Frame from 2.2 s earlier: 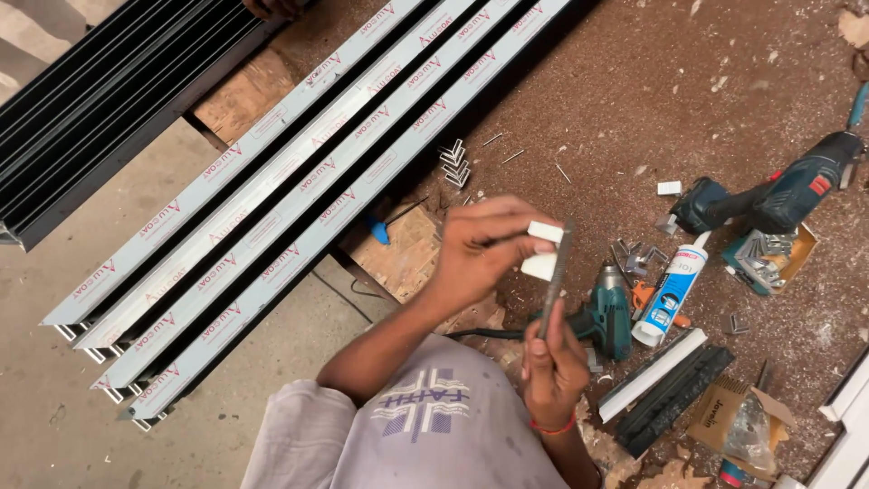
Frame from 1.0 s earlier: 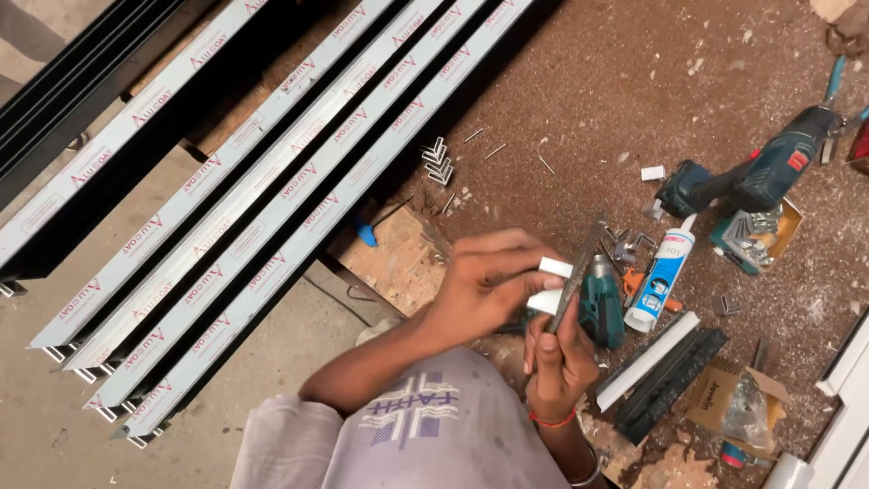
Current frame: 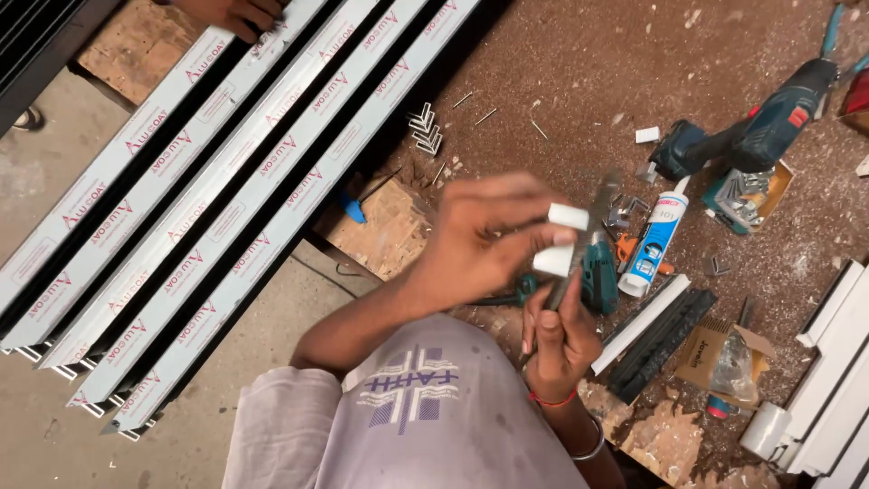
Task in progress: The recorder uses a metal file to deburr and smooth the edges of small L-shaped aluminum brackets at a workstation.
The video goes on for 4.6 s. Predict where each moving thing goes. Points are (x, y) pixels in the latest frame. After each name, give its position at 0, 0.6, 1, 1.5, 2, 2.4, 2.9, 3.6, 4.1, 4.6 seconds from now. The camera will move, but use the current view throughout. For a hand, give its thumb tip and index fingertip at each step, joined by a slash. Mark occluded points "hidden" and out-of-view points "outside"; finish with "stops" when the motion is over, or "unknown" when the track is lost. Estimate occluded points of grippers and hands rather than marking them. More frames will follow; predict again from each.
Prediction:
flat metal file: (584, 242) (533, 255) (510, 255) (523, 264) (530, 247) (542, 245) (525, 269) (566, 251) (525, 292) (562, 247)
L-shaped aluminum bracket: (561, 239) (519, 208) (490, 183) (480, 185) (505, 210) (510, 224) (500, 224) (538, 270) (511, 225) (533, 249)
left hand: (561, 233)/(573, 214) (518, 207)/(534, 184) (492, 173)/(505, 140) (490, 193)/(502, 149) (511, 232)/(513, 156) (527, 262)/(525, 169) (513, 265)/(518, 195) (552, 302)/(573, 250) (528, 275)/(544, 199) (544, 290)/(552, 216)
right hand: (550, 315)/(577, 266) (519, 324)/(538, 282) (515, 323)/(525, 284) (519, 323)/(532, 280) (525, 310)/(538, 266) (533, 311)/(546, 266) (523, 324)/(528, 276) (549, 326)/(530, 298) (525, 340)/(535, 303) (532, 306)/(554, 286)

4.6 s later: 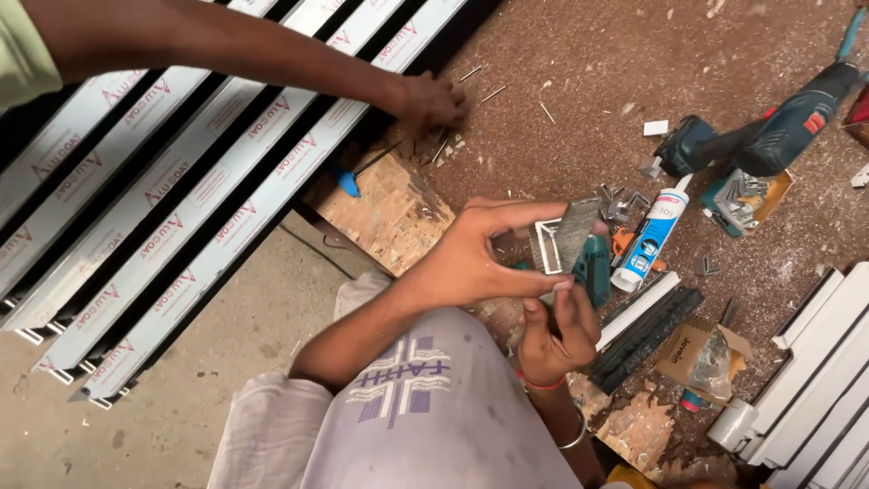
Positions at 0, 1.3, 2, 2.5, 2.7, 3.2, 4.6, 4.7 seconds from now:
flat metal file: (573, 242) (535, 265) (562, 247) (584, 223) (520, 243) (548, 251) (598, 226) (546, 248)
L-shaped aluminum bracket: (549, 243) (511, 175) (537, 179) (548, 197) (498, 166) (522, 175) (569, 240) (547, 204)
left hand: (556, 287)/(573, 210) (525, 229)/(544, 132) (533, 209)/(536, 144) (545, 233)/(540, 165) (500, 192)/(491, 128) (502, 200)/(518, 140) (565, 263)/(579, 203) (549, 232)/(558, 173)
right hand: (533, 298)/(562, 281) (521, 320)/(540, 285) (528, 301)/(560, 268) (528, 279)/(568, 251) (506, 282)/(525, 256) (530, 303)/(549, 271) (552, 296)/(586, 256) (526, 305)/(548, 266)

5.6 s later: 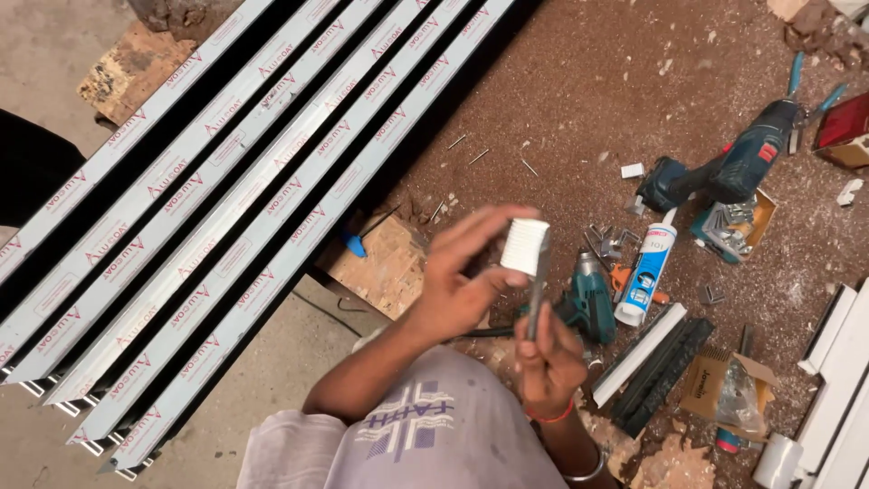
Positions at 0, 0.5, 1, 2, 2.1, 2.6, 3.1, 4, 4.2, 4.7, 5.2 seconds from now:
flat metal file: (538, 285) (566, 244) (504, 264) (552, 279) (620, 243) (525, 304) (536, 284) (555, 244) (610, 228) (572, 279) (597, 234)
L-shaped aluminum bracket: (524, 246) (542, 253) (492, 230) (537, 249) (572, 295) (527, 238) (522, 231) (532, 244) (566, 279) (554, 253) (560, 268)
left hand: (529, 269)/(528, 213) (540, 277)/(542, 221) (504, 264)/(500, 207) (542, 279)/(550, 223) (556, 305)/(567, 252) (513, 267)/(532, 206) (531, 273)/(533, 208) (537, 290)/(539, 223) (550, 299)/(559, 246) (551, 283)/(559, 231) (553, 300)/(559, 239)
right hand: (527, 343)/(539, 313) (546, 313)/(566, 269) (507, 328)/(516, 287) (540, 344)/(556, 302) (584, 323)/(606, 278) (523, 362)/(537, 328) (522, 345)/(539, 304) (540, 321)/(557, 279) (575, 320)/(594, 277) (546, 350)/(566, 304) (564, 319)/(584, 276)

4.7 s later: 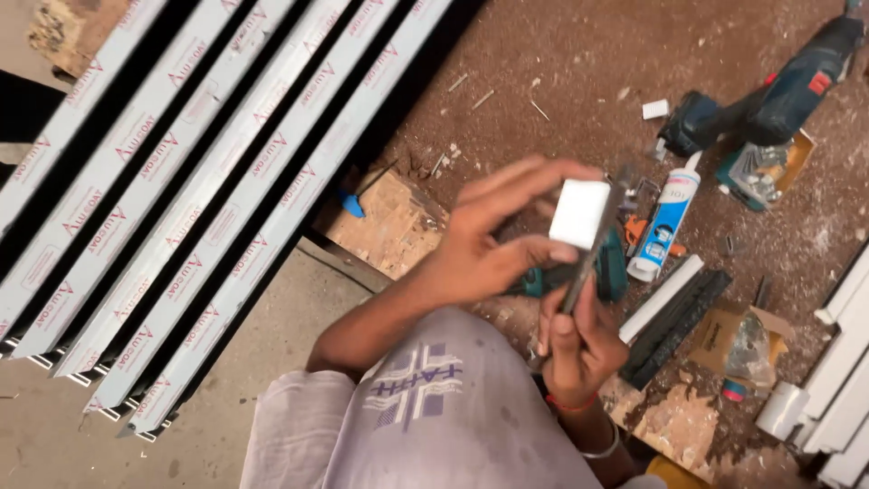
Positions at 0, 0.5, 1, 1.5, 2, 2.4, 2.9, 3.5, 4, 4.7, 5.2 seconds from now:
flat metal file: (597, 242) (630, 190) (598, 194) (589, 195) (552, 209) (551, 206) (570, 169) (525, 228) (513, 233) (525, 258) (536, 205)
L-shaped aluminum bracket: (580, 213) (587, 231) (570, 214) (564, 201) (532, 164) (527, 186) (539, 215) (512, 201) (514, 228) (516, 205) (511, 192)
left hand: (575, 248)/(587, 188) (576, 266)/(586, 198) (564, 253)/(570, 188) (564, 236)/(567, 173) (534, 207)/(535, 137) (530, 225)/(537, 153) (513, 236)/(544, 184) (513, 253)/(523, 147) (527, 267)/(542, 215) (541, 248)/(554, 191) (535, 218)/(549, 177)
right hand: (565, 318)/(590, 269) (587, 286)/(612, 239) (570, 288)/(590, 239) (564, 287)/(585, 238) (544, 289)/(562, 245) (541, 288)/(557, 242) (560, 259)/(581, 214) (540, 299)/(539, 249) (534, 303)/(531, 251) (532, 321)/(536, 277) (522, 259)/(543, 222)

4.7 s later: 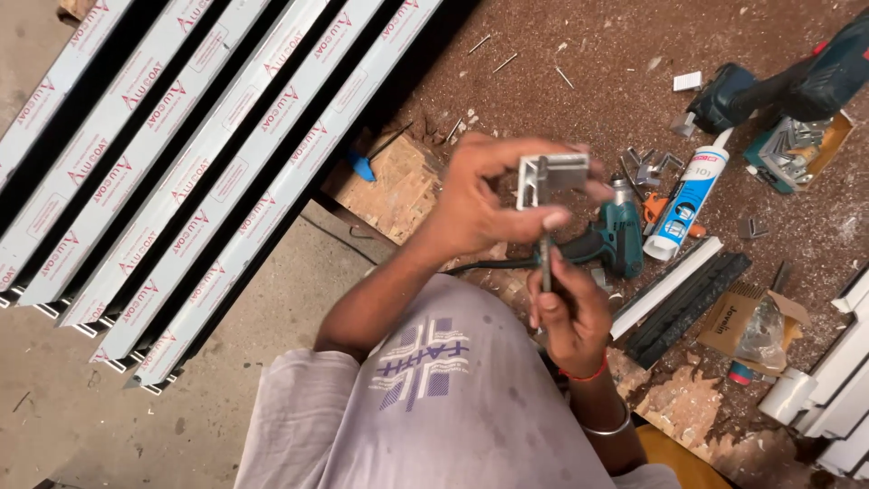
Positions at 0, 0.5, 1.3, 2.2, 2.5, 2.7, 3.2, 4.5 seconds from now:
flat metal file: (545, 234) (563, 176) (611, 167) (596, 194) (610, 167) (550, 221) (540, 212) (616, 241)
L-shaped aluminum bracket: (547, 177) (539, 161) (581, 198) (549, 144) (576, 181) (540, 134) (437, 93) (444, 84)
left hand: (568, 226)/(589, 163) (563, 192)/(582, 146) (599, 224)/(582, 167) (538, 172)/(567, 88) (586, 228)/(588, 156) (569, 174)/(573, 104) (443, 115)/(427, 73) (589, 142)/(588, 161)
right hand: (545, 300)/(555, 255) (540, 234)/(569, 196) (579, 227)/(588, 205) (561, 264)/(593, 209) (563, 251)/(594, 197) (528, 275)/(547, 230) (525, 252)/(544, 218) (587, 276)/(617, 244)

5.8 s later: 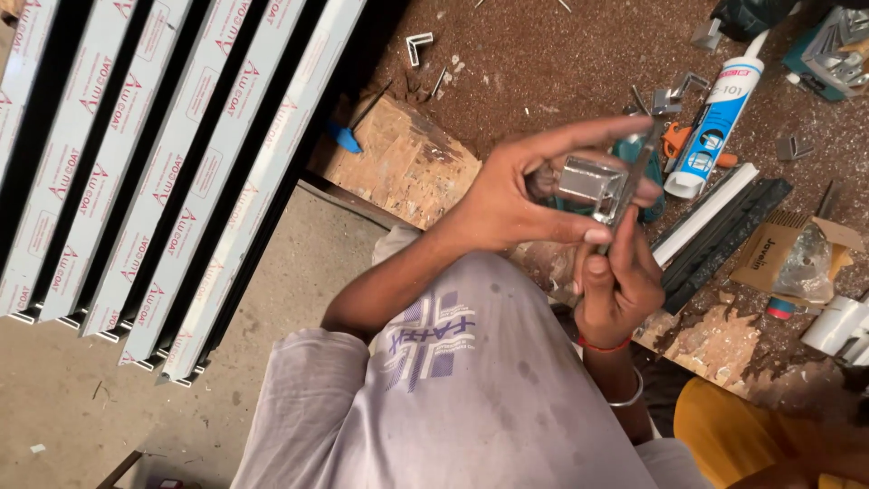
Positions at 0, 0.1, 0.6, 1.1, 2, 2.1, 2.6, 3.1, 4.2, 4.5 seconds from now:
flat metal file: (633, 183) (609, 202) (670, 187) (632, 217) (632, 201) (623, 202) (597, 188) (600, 192) (686, 168) (630, 179)
L-shaped aluminum bracket: (593, 186) (591, 153) (616, 216) (600, 192) (594, 175) (581, 145) (566, 127) (573, 123) (604, 178) (610, 144)
left hand: (599, 242)/(625, 125) (609, 205)/(620, 64) (613, 262)/(652, 120) (611, 252)/(650, 87) (613, 224)/(635, 97) (606, 171)/(617, 99) (581, 128)/(581, 83) (581, 132)/(573, 74) (610, 185)/(626, 128) (592, 155)/(601, 104)
right hand: (601, 257)/(628, 206) (587, 263)/(610, 210) (623, 269)/(655, 214) (603, 290)/(631, 235) (604, 277)/(631, 222) (600, 275)/(628, 222) (570, 252)/(601, 209) (570, 254)/(600, 210) (637, 254)/(687, 198) (603, 248)/(634, 191)

